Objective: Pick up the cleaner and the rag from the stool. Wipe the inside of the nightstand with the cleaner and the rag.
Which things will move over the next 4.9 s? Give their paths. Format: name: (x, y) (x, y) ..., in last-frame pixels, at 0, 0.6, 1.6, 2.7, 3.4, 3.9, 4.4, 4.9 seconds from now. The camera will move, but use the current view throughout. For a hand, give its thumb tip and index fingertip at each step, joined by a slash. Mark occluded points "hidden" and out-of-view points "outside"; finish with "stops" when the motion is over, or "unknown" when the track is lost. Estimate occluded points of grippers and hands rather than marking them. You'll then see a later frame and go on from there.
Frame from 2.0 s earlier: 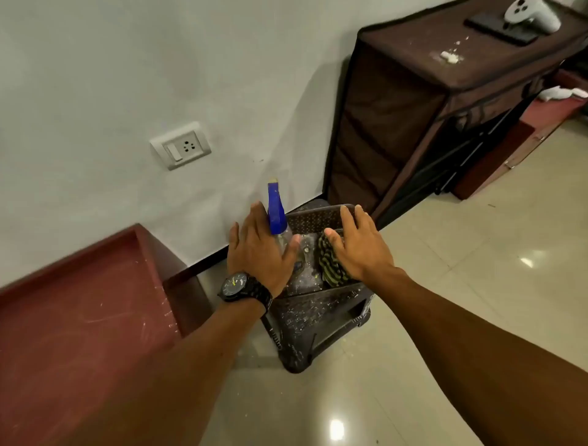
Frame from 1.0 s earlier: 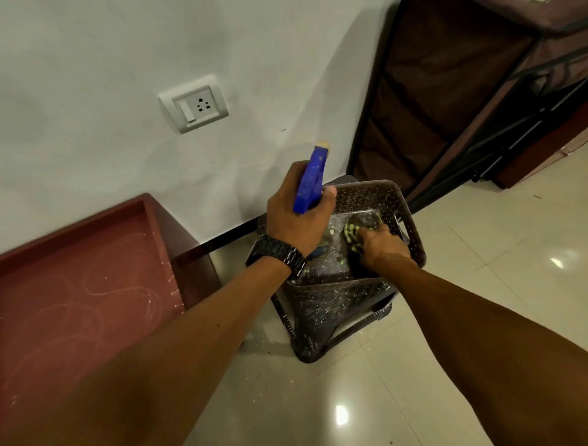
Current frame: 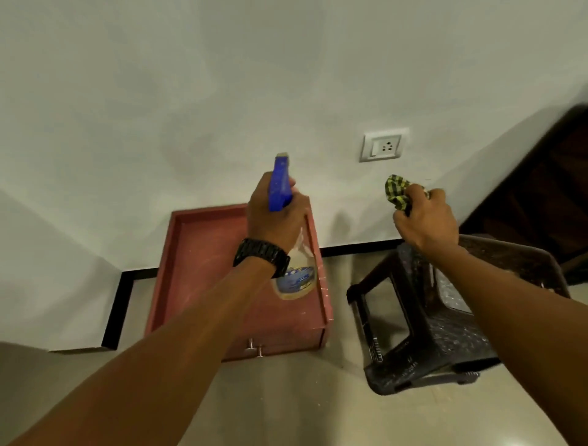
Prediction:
clear spray bottle with blue nozzle: (296, 259) (183, 344) (183, 342) (151, 389) (178, 377) (181, 356) (174, 333) (170, 318)
yellow and black checkered rag: (398, 191) (271, 266) (275, 261) (176, 312) (291, 280) (284, 240) (251, 236) (201, 265)
left hand: (295, 192)/(294, 188) (187, 283)/(187, 278) (189, 285)/(189, 288) (154, 326)/(154, 332) (183, 315)/(183, 321) (189, 297)/(190, 298) (178, 281)/(180, 284) (177, 265)/(177, 266)
right hand: (399, 210)/(409, 193) (274, 279)/(278, 264) (272, 277)/(282, 262) (172, 341)/(172, 315) (288, 297)/(298, 280) (283, 253)/(294, 238) (249, 251)/(261, 237) (202, 286)/(206, 271)

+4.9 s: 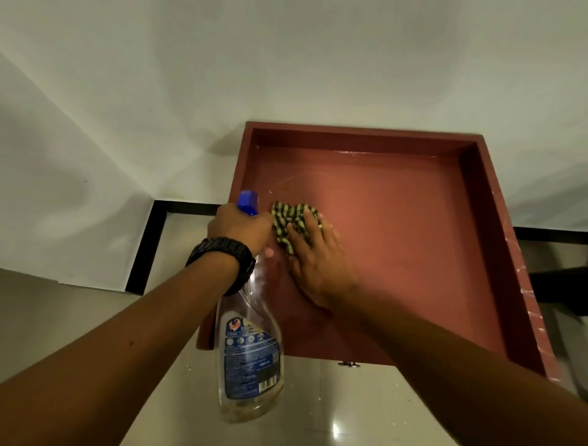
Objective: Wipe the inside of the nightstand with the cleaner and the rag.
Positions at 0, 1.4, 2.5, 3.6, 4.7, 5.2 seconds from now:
clear spray bottle with blue nozzle: (249, 313) (193, 420) outside (285, 427) (314, 268) (248, 262)
yellow and black checkered rag: (290, 220) (249, 287) (298, 309) (520, 258) (479, 138) (390, 131)
left hand: (266, 216)/(265, 218) (211, 300)/(211, 302) (196, 354)/(197, 354) (297, 308)/(299, 321) (332, 182)/(330, 183) (270, 171)/(269, 165)
right hand: (291, 256)/(293, 230) (246, 329)/(246, 292) (294, 355)/(298, 319) (511, 291)/(530, 255) (475, 164)/(487, 137) (367, 160)/(380, 129)

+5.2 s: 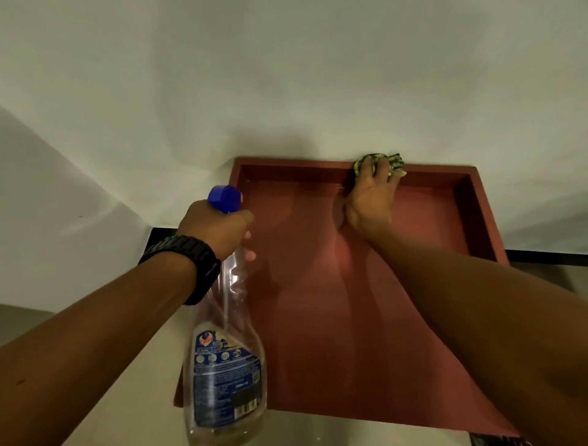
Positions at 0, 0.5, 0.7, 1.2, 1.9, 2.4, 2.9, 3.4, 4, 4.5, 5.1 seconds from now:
clear spray bottle with blue nozzle: (225, 317) (105, 320) (97, 339) (98, 396) outside outside outside outside outside (143, 331) (156, 301)
yellow and black checkered rag: (379, 165) (259, 159) (235, 165) (207, 251) (201, 343) (400, 324) (227, 350) (383, 367) (467, 313) (423, 243) (302, 187)
left hand: (249, 219)/(247, 213) (132, 216)/(132, 202) (119, 246)/(126, 243) (115, 287)/(122, 294) (111, 357)/(108, 373) (117, 350)/(110, 366) (114, 366)/(118, 366) (131, 360)/(134, 354) (130, 345)/(134, 349) (177, 223)/(177, 217) (188, 213)/(187, 207)
right hand: (357, 194)/(370, 162) (251, 173)/(251, 160) (230, 179)/(226, 169) (197, 291)/(196, 274) (186, 392)/(195, 346) (383, 363)/(390, 338) (209, 406)/(200, 373) (377, 423)/(373, 385) (446, 346)/(455, 323) (393, 266)/(411, 257) (282, 212)/(294, 198)

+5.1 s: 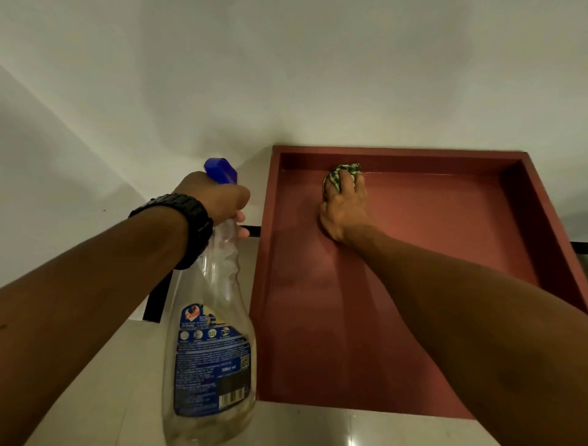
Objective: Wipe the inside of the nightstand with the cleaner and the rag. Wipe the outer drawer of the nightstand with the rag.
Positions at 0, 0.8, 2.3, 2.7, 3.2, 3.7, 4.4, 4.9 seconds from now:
clear spray bottle with blue nozzle: (213, 296) (262, 359) outside outside outside outside outside outside
yellow and black checkered rag: (342, 177) (510, 236) outside (496, 424) (557, 429) (553, 425) (446, 409) (310, 392)
left hand: (243, 203)/(237, 196) (297, 247)/(293, 241) outside outside outside outside outside outside
right hand: (323, 203)/(330, 188) (489, 269)/(494, 247) (549, 445)/outside (458, 437)/(505, 415) (515, 428)/(571, 426) (520, 425)/(572, 424) (408, 409)/(442, 403) (324, 415)/(308, 401)

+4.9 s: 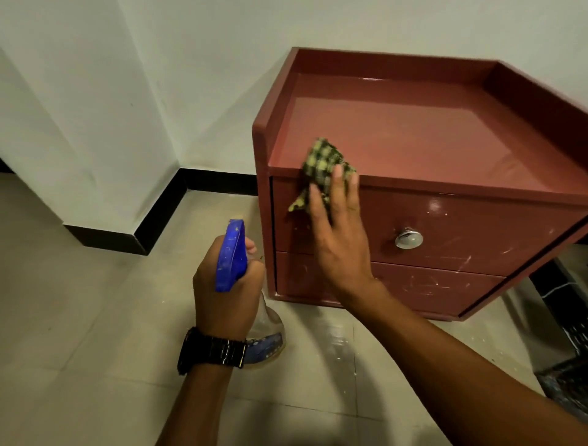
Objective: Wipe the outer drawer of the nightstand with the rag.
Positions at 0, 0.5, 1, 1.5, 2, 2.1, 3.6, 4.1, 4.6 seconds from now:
clear spray bottle with blue nozzle: (263, 322) (244, 329) (258, 330) (296, 322) (314, 316) (318, 315) hidden hidden (344, 328)
yellow and black checkered rag: (322, 168) (281, 221) (315, 192) (386, 201) (487, 226) (476, 239) (423, 264) (463, 265) (506, 265)
left hand: (253, 259)/(255, 236) (236, 268)/(236, 248) (256, 270)/(254, 252) (291, 266)/(291, 243) (312, 263)/(313, 242) (314, 264)/(319, 243) unknown
right hand: (334, 215)/(319, 178) (303, 252)/(283, 228) (310, 225)/(305, 193) (394, 229)/(386, 199) (474, 235)/(498, 211) (466, 250)/(489, 225) (432, 266)/(448, 265) unknown

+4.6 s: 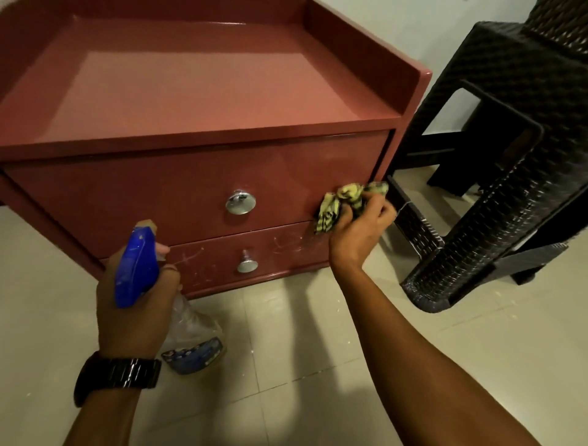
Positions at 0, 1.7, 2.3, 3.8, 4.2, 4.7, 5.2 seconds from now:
clear spray bottle with blue nozzle: (188, 325) (191, 331) (159, 355) (53, 393) (26, 405) (19, 403) (11, 407)
yellow and black checkered rag: (346, 202) (335, 239) (276, 251) (205, 270) (140, 298) (152, 237) (32, 208)
left hand: (177, 261)/(169, 241) (176, 271)/(166, 256) (139, 303)/(131, 290) (35, 324)/(4, 293) outside outside outside
right hand: (350, 209)/(361, 196) (345, 245)/(353, 236) (271, 258)/(282, 249) (209, 268)/(224, 268) (143, 294)/(166, 292) (165, 232)/(181, 231) (44, 230)/(30, 222)

